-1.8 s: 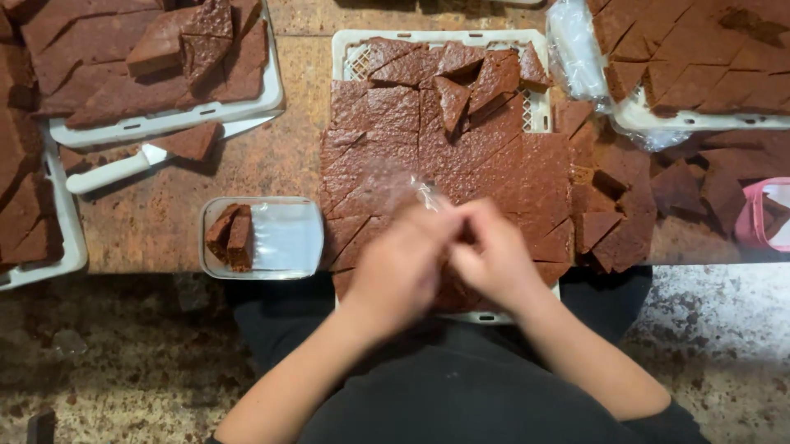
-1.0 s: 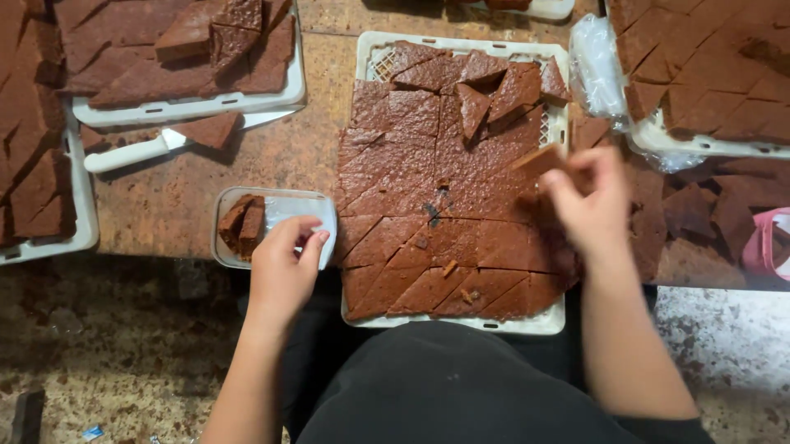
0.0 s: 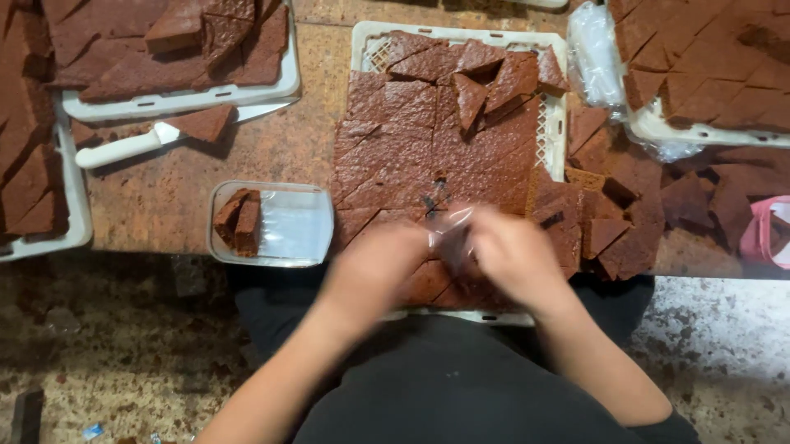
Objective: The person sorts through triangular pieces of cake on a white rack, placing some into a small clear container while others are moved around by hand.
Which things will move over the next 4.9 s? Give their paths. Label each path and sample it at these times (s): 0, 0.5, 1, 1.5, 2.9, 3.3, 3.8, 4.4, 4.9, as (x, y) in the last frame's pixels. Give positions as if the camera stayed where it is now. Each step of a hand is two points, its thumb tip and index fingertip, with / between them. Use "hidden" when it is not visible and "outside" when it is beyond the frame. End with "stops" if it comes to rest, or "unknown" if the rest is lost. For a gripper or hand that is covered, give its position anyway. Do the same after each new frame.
triangular cake piece: (551, 202) (506, 212) (444, 230) (511, 234) hidden hidden hidden hidden hidden
triangular cake piece: hidden hidden hidden hidden (426, 229) (414, 241) (455, 227) hidden hidden
triangular cake piece: hidden hidden hidden hidden (499, 219) (499, 219) (477, 225) (448, 232) (511, 70)
clear plastic wrapper: hidden (303, 222) (363, 217) (511, 234) hidden hidden hidden hidden hidden
clear plastic wrapper: hidden hidden hidden hidden (362, 198) (364, 180) (457, 222) hidden hidden
clear plastic wrapper: hidden hidden hidden hidden hidden hidden hidden (349, 211) (511, 73)
left hand: (416, 247)/(427, 220) (323, 243)/(324, 233) (408, 267)/(427, 205) (377, 256)/(399, 231) (408, 239)/(420, 178) (390, 238)/(413, 182) (383, 237)/(402, 220) (351, 247)/(369, 215) (320, 224)/(329, 216)
right hand: (479, 237)/(455, 212) (490, 232)/(522, 197) (454, 260)/(454, 235) (529, 230)/(507, 194) (449, 257)/(415, 238) (442, 255)/(408, 226) (481, 239)/(455, 217) (468, 252)/(459, 229) (545, 188)/(553, 128)

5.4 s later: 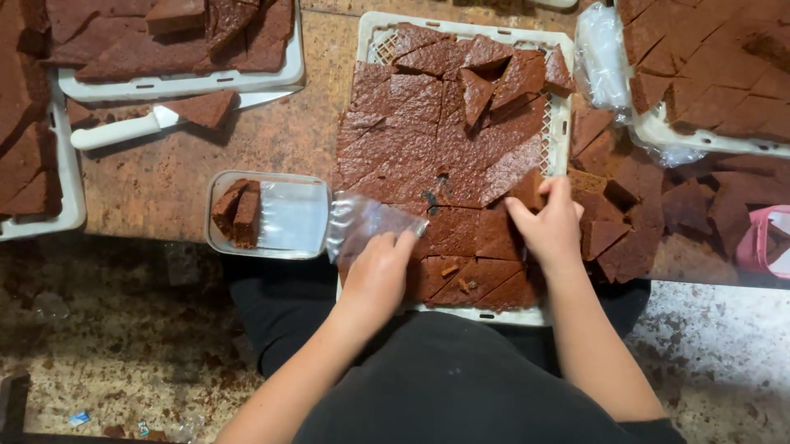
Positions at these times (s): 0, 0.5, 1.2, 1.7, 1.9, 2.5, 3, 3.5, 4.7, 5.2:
triangular cake piece: (527, 190) (487, 199) hidden hidden hidden hidden hidden hidden hidden hidden
triangular cake piece: hidden hidden hidden (562, 176) (550, 184) (549, 102) hidden hidden hidden hidden
triangular cake piece: (509, 173) (509, 173) (510, 187) (531, 178) (531, 178) (531, 178) (522, 187) (438, 232) hidden hidden
triangular cake piece: hidden hidden hidden hidden hidden hidden hidden hidden (540, 224) (492, 245)
clear plastic wrapper: (370, 224) (385, 240) (420, 221) (417, 221) (389, 221) (552, 104) hidden hidden hidden hidden
left hand: (402, 256)/(407, 248) (400, 246)/(414, 237) (451, 268)/(441, 242) (431, 255)/(437, 248) (428, 255)/(446, 234) (329, 232)/(327, 209) (338, 224)/(340, 211) (453, 282)/(478, 254) (457, 277)/(490, 252) (322, 241)/(324, 236)
right hand: (507, 204)/(542, 193) (501, 218)/(504, 197) (538, 183)/(509, 170) (546, 193)/(561, 156) (574, 208)/(577, 184) (534, 206)/(517, 171) (534, 206)/(531, 174) (464, 248)/(460, 249) (483, 247)/(447, 202) (511, 262)/(491, 235)

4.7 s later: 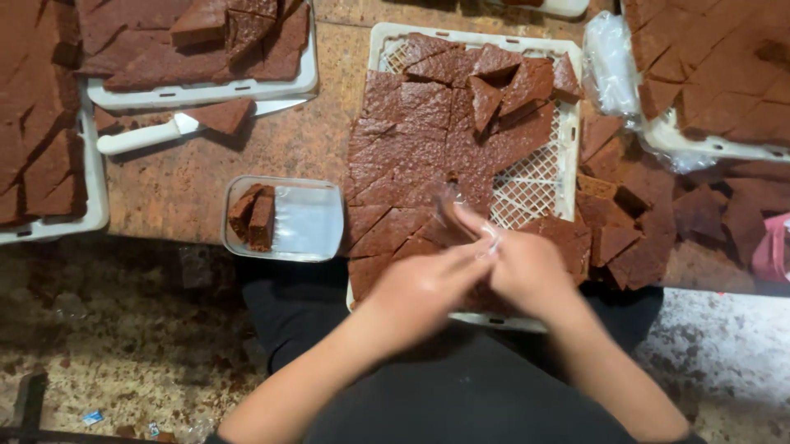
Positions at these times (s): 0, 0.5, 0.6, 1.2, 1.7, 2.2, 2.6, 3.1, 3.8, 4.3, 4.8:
triangular cake piece: (543, 229) (497, 251) (523, 228) (441, 234) hidden hidden hidden hidden hidden hidden hidden
triangular cake piece: hidden hidden hidden (558, 234) (547, 246) (445, 225) (481, 245) hidden hidden hidden hidden
triangular cake piece: hidden hidden hidden hidden hidden (513, 196) (513, 196) (512, 200) (433, 249) hidden hidden
clear plastic wrapper: hidden (307, 217) (306, 217) (438, 232) hidden hidden hidden hidden hidden hidden hidden
clear plastic wrapper: hidden hidden hidden hidden (310, 220) (386, 186) (481, 239) hidden hidden hidden hidden
clear plastic wrapper: hidden hidden hidden hidden hidden hidden hidden (310, 218) (382, 209) hidden hidden
clear plastic wrapper: hidden hidden hidden hidden hidden hidden hidden hidden hidden (309, 213) (338, 210)
left hand: (462, 281)/(494, 256) (331, 246)/(333, 241) (336, 241)/(331, 241) (443, 280)/(479, 256) (323, 235)/(328, 223) (417, 238)/(436, 190) (457, 278)/(488, 258) (341, 249)/(331, 258) (410, 256)/(433, 213) (334, 240)/(326, 237) (373, 235)/(388, 217)
right hand: (488, 253)/(452, 208) (517, 269)/(497, 241) (518, 245)/(519, 220) (477, 250)/(454, 239) (551, 259)/(561, 244) (467, 265)/(457, 237) (502, 241)/(469, 218) (493, 220)/(516, 186) (425, 273)/(417, 239) (499, 235)/(504, 238) (530, 212)/(551, 197)

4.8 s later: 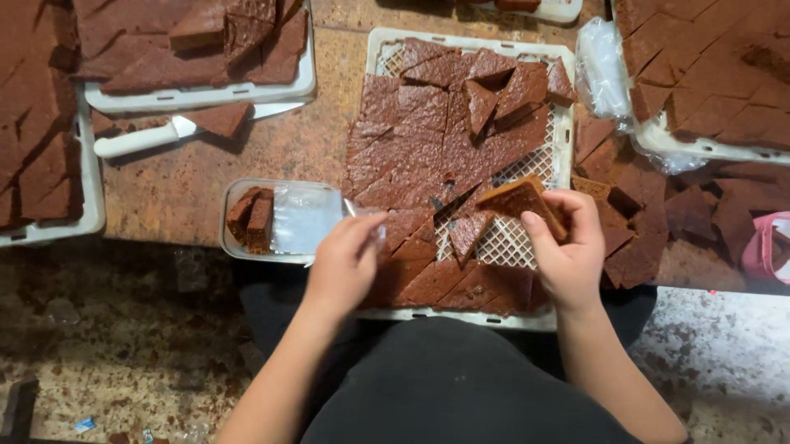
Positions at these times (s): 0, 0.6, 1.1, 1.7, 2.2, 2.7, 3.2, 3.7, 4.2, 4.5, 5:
triangular cake piece: (523, 203) (475, 242) hidden hidden hidden hidden hidden hidden hidden hidden hidden
triangular cake piece: (469, 291) (462, 285) (457, 281) (445, 243) hidden hidden hidden hidden hidden hidden hidden
triangular cake piece: hidden hidden hidden hidden hidden hidden (457, 238) (459, 235) (501, 278) (495, 277) (468, 245)
clear plastic wrapper: (339, 212) (481, 249) hidden hidden hidden hidden hidden hidden hidden hidden hidden
clear plastic wrapper: hidden hidden (313, 218) (458, 234) hidden hidden hidden hidden hidden hidden hidden
clear plastic wrapper: hidden hidden hidden hidden (308, 216) (380, 216) hidden hidden hidden hidden hidden
clear plastic wrapper: hidden hidden hidden hidden hidden hidden hidden (306, 217) (305, 215) (307, 216) (458, 240)
left hand: (374, 237)/(389, 219) (457, 298)/(486, 276) (340, 236)/(343, 237) (463, 306)/(499, 273) (334, 229)/(331, 233) (424, 252)/(447, 215) (333, 241)/(332, 237) (343, 241)/(333, 236) (325, 228)/(316, 228) (346, 237)/(345, 229) (464, 308)/(492, 290)
right hand: (529, 214)/(549, 198) (513, 267)/(483, 239) (455, 297)/(468, 272) (474, 283)/(457, 274) (466, 311)/(437, 293) (456, 275)/(441, 243) (474, 243)/(472, 218) (478, 245)/(472, 216) (502, 239)/(504, 218) (509, 293)/(510, 282) (483, 256)/(481, 226)

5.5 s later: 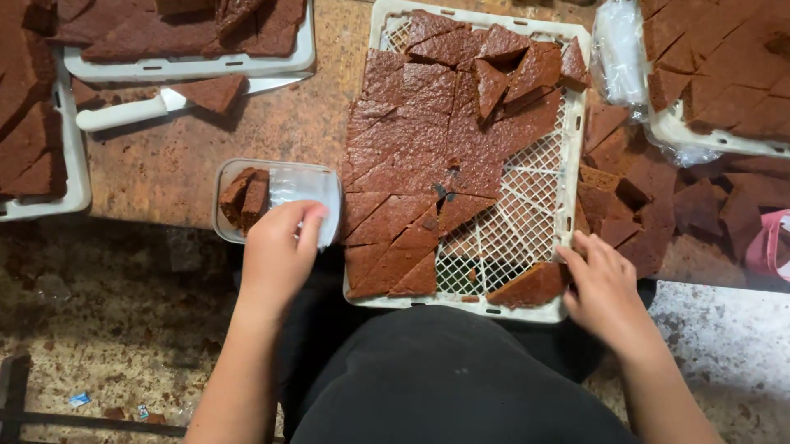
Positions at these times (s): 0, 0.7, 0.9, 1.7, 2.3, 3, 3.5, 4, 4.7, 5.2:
triangular cake piece: (531, 287) (455, 252) (481, 249) hidden hidden hidden hidden hidden hidden hidden
triangular cake piece: hidden hidden (458, 266) (458, 266) (442, 253) hidden hidden hidden hidden hidden
triangular cake piece: hidden hidden hidden (419, 234) (416, 233) (412, 233) (434, 226) hidden hidden hidden
clear plastic wrapper: (309, 203) (389, 195) (393, 191) hidden hidden hidden hidden hidden hidden hidden
clear plastic wrapper: hidden hidden hidden (309, 203) (389, 199) hidden hidden hidden hidden hidden
clear plastic wrapper: hidden hidden hidden hidden hidden (306, 206) (372, 185) hidden hidden hidden
clear plastic wrapper: hidden hidden hidden hidden hidden hidden hidden (307, 197) (439, 201) hidden
left hand: (319, 212)/(321, 212) (434, 256)/(452, 213) (428, 255)/(449, 207) (344, 230)/(329, 223) (422, 241)/(450, 212) (334, 223)/(339, 219) (403, 235)/(426, 187) (333, 227)/(334, 226) (465, 274)/(484, 250) (307, 216)/(289, 201)
right hand: (569, 296)/(558, 248) (455, 263)/(459, 224) (467, 264)/(486, 232) (467, 273)/(473, 237) (448, 266)/(431, 246) (429, 247)/(407, 227) (443, 252)/(436, 224) (487, 212)/(480, 191) (439, 262)/(435, 212) (444, 292)/(414, 266)

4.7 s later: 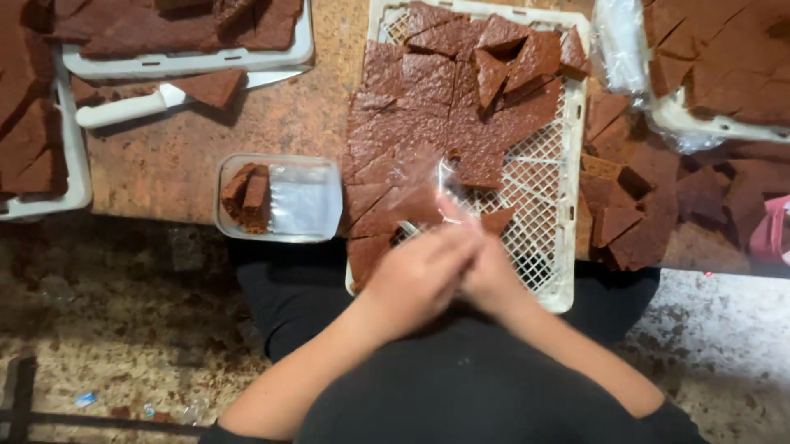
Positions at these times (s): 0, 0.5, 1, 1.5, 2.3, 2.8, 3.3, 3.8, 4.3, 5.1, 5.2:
triangular cake piece: (416, 273) (413, 276) (433, 280) (439, 282) (453, 252) (409, 223) (466, 217) hidden hidden hidden hidden
triangular cake piece: hidden hidden (392, 272) (392, 272) (392, 272) (392, 272) (392, 272) (392, 272) (399, 254) (410, 224) (399, 216)
triangular cake piece: hidden hidden (365, 255) (365, 255) (365, 255) (367, 248) (368, 241) (370, 234) (420, 192) hidden hidden
clear plastic wrapper: hidden hidden hidden hidden (305, 186) (341, 164) (462, 211) hidden hidden hidden hidden
clear plastic wrapper: hidden hidden hidden hidden hidden hidden hidden (306, 190) (428, 204) hidden hidden
clear plastic wrapper: hidden hidden hidden hidden hidden hidden hidden hidden hidden (350, 201) (345, 180)
left hand: (465, 263)/(484, 239) (307, 209)/(288, 193) (237, 261)/(227, 260) (205, 241)/(196, 251) (334, 202)/(325, 198) (376, 229)/(385, 174) (359, 211)/(370, 193) (326, 222)/(330, 207) (421, 262)/(458, 237) (354, 232)/(371, 189) (373, 232)/(396, 187)
right hand: (439, 252)/(435, 203) (445, 283)/(414, 258) (452, 299)/(439, 266) (454, 301)/(445, 269) (470, 276)/(461, 242) (422, 244)/(429, 223) (469, 217)/(435, 165) (403, 262)/(362, 243) (457, 211)/(433, 188) (428, 250)/(420, 221) (419, 247)/(400, 219)

